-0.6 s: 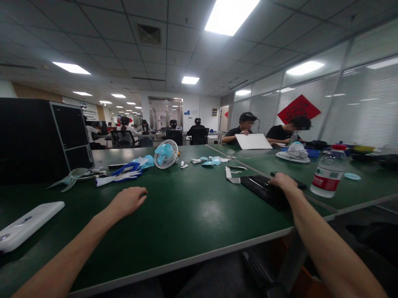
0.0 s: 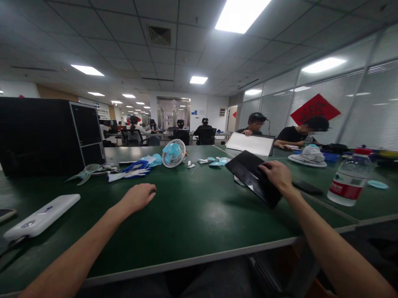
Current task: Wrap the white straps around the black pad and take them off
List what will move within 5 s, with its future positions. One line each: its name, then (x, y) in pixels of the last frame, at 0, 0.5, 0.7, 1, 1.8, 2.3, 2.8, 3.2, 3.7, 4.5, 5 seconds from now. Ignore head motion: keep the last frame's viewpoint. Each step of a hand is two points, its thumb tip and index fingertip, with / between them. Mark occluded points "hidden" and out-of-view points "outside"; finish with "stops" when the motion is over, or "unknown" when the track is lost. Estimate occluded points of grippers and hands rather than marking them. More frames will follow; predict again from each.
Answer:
black rectangular pad: (254, 177) (186, 205) (181, 208) (181, 207) (180, 201) stops
white straps joined by a silver strip: (239, 181) (239, 181) (239, 181) (239, 181) (241, 171) (241, 170) (223, 163) (199, 152) (174, 177) (176, 203) (177, 204)
left hand: (155, 194)/(155, 193) (164, 198)/(162, 186) (165, 205)/(164, 193) (164, 203)/(163, 192) (163, 203)/(163, 191) (163, 203)/(163, 191) (164, 200)/(163, 189) (156, 176)/(155, 172) (161, 175)/(161, 179) (165, 203)/(158, 209) (165, 204)/(158, 208)
right hand: (260, 167)/(262, 166) (185, 188)/(184, 182) unknown

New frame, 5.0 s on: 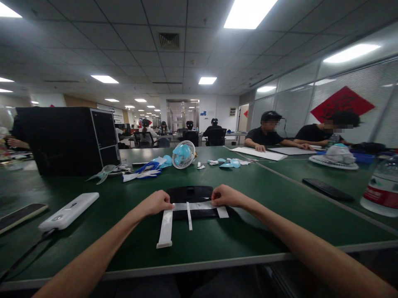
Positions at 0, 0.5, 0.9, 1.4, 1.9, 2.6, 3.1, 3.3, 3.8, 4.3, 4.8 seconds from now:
black rectangular pad: (192, 204) (192, 204) (192, 204) (192, 204) (192, 204) (192, 204) (192, 204) (192, 204) (193, 201) (274, 189) (297, 199)
white straps joined by a silver strip: (188, 206) (189, 206) (188, 207) (188, 207) (188, 207) (188, 206) (188, 206) (190, 205) (190, 205) (261, 185) (282, 194)
left hand: (176, 206)/(170, 209) (177, 207)/(189, 205) (176, 207)/(189, 207) (177, 207)/(190, 207) (176, 207)/(190, 208) (173, 208)/(175, 209) (171, 201)/(172, 202) (162, 190)/(161, 192) (148, 191)/(147, 192) (152, 195)/(152, 195) (153, 196)/(152, 196)
right hand: (213, 204)/(213, 203) (213, 205)/(213, 204) (198, 208)/(189, 210) (200, 221)/(187, 220) (192, 218)/(186, 214) (217, 208)/(214, 212) (214, 201)/(210, 200) (202, 193)/(198, 188) (196, 189)/(194, 186) (275, 180)/(274, 180) (303, 191)/(304, 194)

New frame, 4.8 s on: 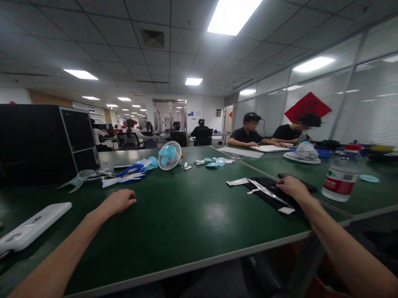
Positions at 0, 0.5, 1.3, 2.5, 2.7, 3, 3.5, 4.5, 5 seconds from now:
black rectangular pad: (272, 193) (272, 194) (272, 194) (270, 193) (270, 193) (267, 178) (191, 204) (174, 206) (174, 206)
white straps joined by a silver strip: (260, 189) (260, 189) (251, 171) (231, 173) (231, 173) (231, 173) (231, 173) (231, 171) (217, 161)
left hand: (135, 201)/(134, 201) (136, 200)/(136, 200) (136, 201)/(136, 200) (138, 202)/(137, 201) (138, 202)/(138, 202) (139, 200)/(139, 199) (150, 200)/(149, 194) (159, 206)/(158, 194) (159, 205)/(159, 193)
right hand: (277, 185)/(278, 187) (283, 197)/(293, 206) (275, 179)/(274, 172) (275, 181)/(277, 181) (275, 183)/(280, 183) (274, 168)/(277, 170) (189, 191)/(189, 189) (229, 180)/(229, 180) unknown

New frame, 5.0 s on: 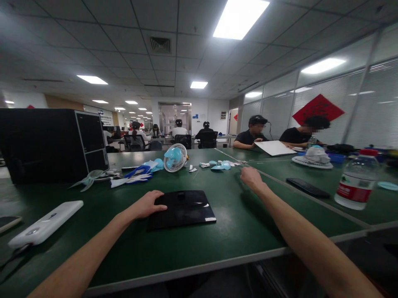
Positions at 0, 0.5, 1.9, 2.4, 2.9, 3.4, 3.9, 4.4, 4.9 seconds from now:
white straps joined by a silver strip: (223, 165) (205, 153) (178, 210) stops
left hand: (166, 206)/(165, 195) (160, 185)/(158, 179) (163, 212)/(154, 218) (165, 212)/(177, 208) (164, 213)/(180, 212) (163, 214)/(178, 212) (164, 214)/(179, 213) (166, 213)/(174, 214) (160, 214)/(164, 215)

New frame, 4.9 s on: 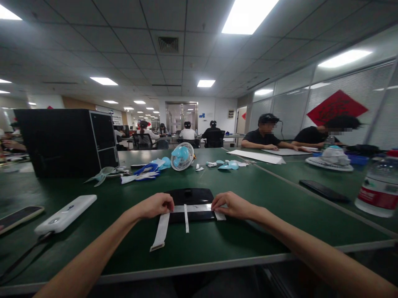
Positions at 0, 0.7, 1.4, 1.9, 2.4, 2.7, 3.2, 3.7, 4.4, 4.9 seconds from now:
black rectangular pad: (189, 206) (187, 206) (189, 207) (221, 185) (299, 201) stops
white straps joined by a silver strip: (185, 209) (186, 208) (185, 208) (210, 184) (282, 196) (283, 197) (284, 196) (284, 190) (257, 168) (251, 180)
left hand: (169, 211)/(172, 212) (163, 200)/(162, 191) (153, 197)/(153, 193) (150, 199)/(151, 196) stops
right hand: (217, 211)/(212, 213) (211, 199)/(207, 191) (189, 195)/(186, 191) (222, 176)/(222, 176) (299, 190)/(301, 195) (308, 191)/(314, 197) (311, 210)/(321, 213) (308, 189)/(307, 182) (259, 167)/(258, 169) (273, 178)/(275, 180)

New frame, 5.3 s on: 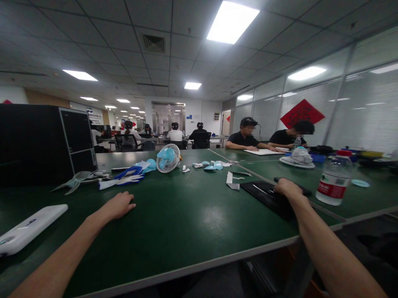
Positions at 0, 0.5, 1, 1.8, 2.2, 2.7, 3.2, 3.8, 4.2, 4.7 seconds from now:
black rectangular pad: (263, 190) (250, 180) (183, 205) (175, 209) stops
white straps joined by a silver strip: (234, 178) (234, 178) (234, 178) (232, 175) (233, 175) (236, 166) (200, 151) (172, 186) (172, 202) (172, 211)
left hand: (134, 205)/(133, 202) (135, 205)/(134, 202) (147, 198)/(144, 193) (158, 208)/(157, 197) (158, 208)/(156, 197) (158, 205)/(156, 196) (149, 179)/(149, 178) (156, 185)/(156, 192) (159, 204)/(155, 210) (158, 214)/(149, 220)

